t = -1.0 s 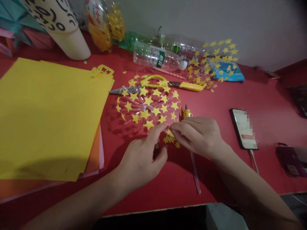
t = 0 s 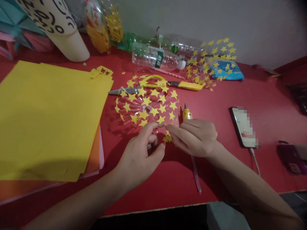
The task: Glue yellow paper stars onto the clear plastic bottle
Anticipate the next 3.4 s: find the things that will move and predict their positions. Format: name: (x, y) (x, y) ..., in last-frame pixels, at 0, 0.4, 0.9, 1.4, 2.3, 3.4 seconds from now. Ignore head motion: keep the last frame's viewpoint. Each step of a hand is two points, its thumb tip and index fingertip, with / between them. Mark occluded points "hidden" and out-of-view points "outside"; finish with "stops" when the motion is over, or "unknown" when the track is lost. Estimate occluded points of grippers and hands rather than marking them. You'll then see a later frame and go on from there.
clear cut plastic bottle with yellow stars: (147, 105) (147, 105) (150, 107) (150, 107) hidden (161, 113)
left hand: (161, 144)/(164, 130) (156, 141)/(162, 125) (160, 139)/(157, 142) (34, 109)/(91, 126) unknown
right hand: (172, 130)/(166, 129) (174, 130)/(167, 130) (189, 122)/(174, 125) (196, 108)/(188, 104) (202, 90)/(181, 88) (184, 126)/(182, 121)

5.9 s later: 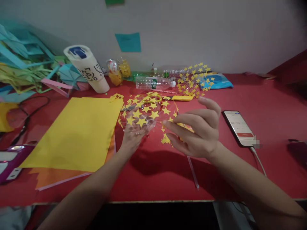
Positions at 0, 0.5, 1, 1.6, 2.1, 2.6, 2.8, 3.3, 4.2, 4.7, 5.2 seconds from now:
yellow hot glue gun: (185, 129) (185, 129) (185, 129) (185, 129) (185, 129) (185, 129) (185, 129) (185, 129) (187, 123) (192, 145) (190, 145)
small yellow paper star: hidden hidden hidden hidden hidden hidden (167, 140) (167, 141) (163, 138) (155, 133) (155, 133)
right hand: (168, 129)/(166, 129) (183, 103)/(178, 90) (166, 104)/(167, 100) (161, 104)/(164, 99) (169, 140)/(170, 142) (166, 141)/(168, 146) (170, 138)/(168, 141) (171, 142)/(165, 141) (191, 131)/(189, 126) (188, 156)/(185, 154) (184, 152)/(187, 154)

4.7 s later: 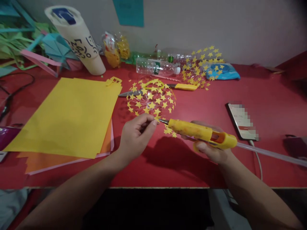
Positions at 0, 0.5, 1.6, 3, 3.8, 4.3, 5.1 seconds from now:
yellow hot glue gun: (201, 133) (198, 133) (197, 133) (185, 114) stops
small yellow paper star: (157, 119) (157, 120) (157, 120) (167, 129) (166, 121) (165, 118) (165, 117)
left hand: (155, 122)/(155, 129) (155, 123)/(155, 130) (154, 123)/(156, 129) (165, 131)/(165, 139) (161, 135)/(163, 117) (160, 132)/(165, 118) (160, 132)/(166, 118)
right hand: (194, 144)/(188, 143) (189, 140)/(189, 144) (185, 140)/(190, 143) (171, 130)/(168, 132) (172, 118)/(174, 124) (171, 117)/(173, 123) (169, 115)/(172, 121)

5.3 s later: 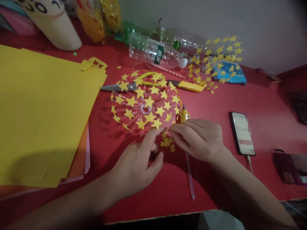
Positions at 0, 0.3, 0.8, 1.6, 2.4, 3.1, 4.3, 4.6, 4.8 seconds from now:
yellow hot glue gun: (185, 117) (185, 117) (185, 117) (185, 117) (185, 117) (185, 117) (208, 117) (217, 157) (209, 166)
small yellow paper star: hidden hidden hidden hidden hidden (167, 145) (165, 151) (155, 144) (155, 144)
left hand: (158, 152)/(166, 132) (158, 151)/(165, 131) (161, 151)/(163, 137) (160, 148)/(160, 127) (150, 142)/(158, 129) (163, 148)/(160, 160) (156, 156)/(158, 163) (147, 148)/(149, 155) (147, 147)/(149, 152)
right hand: (174, 129)/(174, 135) (173, 129)/(171, 130) (170, 136)/(165, 132) (173, 134)/(168, 127) (171, 146)/(173, 148) (173, 148)/(173, 152) (204, 133)/(206, 126) (206, 190)/(198, 171) (198, 197)/(193, 184)

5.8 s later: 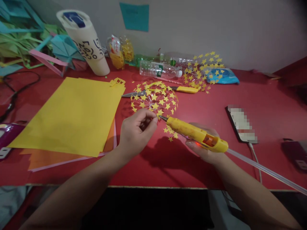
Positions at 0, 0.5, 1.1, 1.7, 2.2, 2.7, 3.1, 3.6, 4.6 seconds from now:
yellow hot glue gun: (195, 134) (195, 134) (198, 114) (184, 115) stops
small yellow paper star: (159, 116) (159, 116) (167, 126) (171, 131) (172, 134) (173, 129) (164, 125) (163, 119) (163, 118)
left hand: (154, 119)/(155, 123) (155, 119)/(156, 123) (162, 127)/(163, 131) (169, 132)/(167, 136) (169, 135)/(169, 139) (161, 130)/(164, 128) (157, 128)/(160, 118) stops
right hand: (182, 140)/(186, 142) (181, 139)/(186, 142) (196, 121)/(196, 120) (179, 134)/(179, 135) (176, 136)/(173, 137) (176, 126)/(176, 130) (169, 122)/(168, 125) (167, 121)/(166, 124) (165, 118)/(164, 120)

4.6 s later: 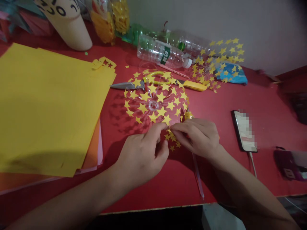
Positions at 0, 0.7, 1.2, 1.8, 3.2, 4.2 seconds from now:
yellow hot glue gun: (189, 116) (189, 116) (189, 116) (189, 116) hidden (211, 151)
small yellow paper star: hidden hidden hidden hidden (174, 142) (166, 132)
left hand: (160, 139)/(166, 128) (160, 138)/(164, 126) (159, 138)/(163, 126) (168, 146)/(170, 147) (168, 145)/(167, 153) (161, 135)/(160, 143)
right hand: (173, 128)/(171, 131) (177, 136)/(169, 130) (182, 136)/(173, 133) (181, 136)/(180, 137) unknown

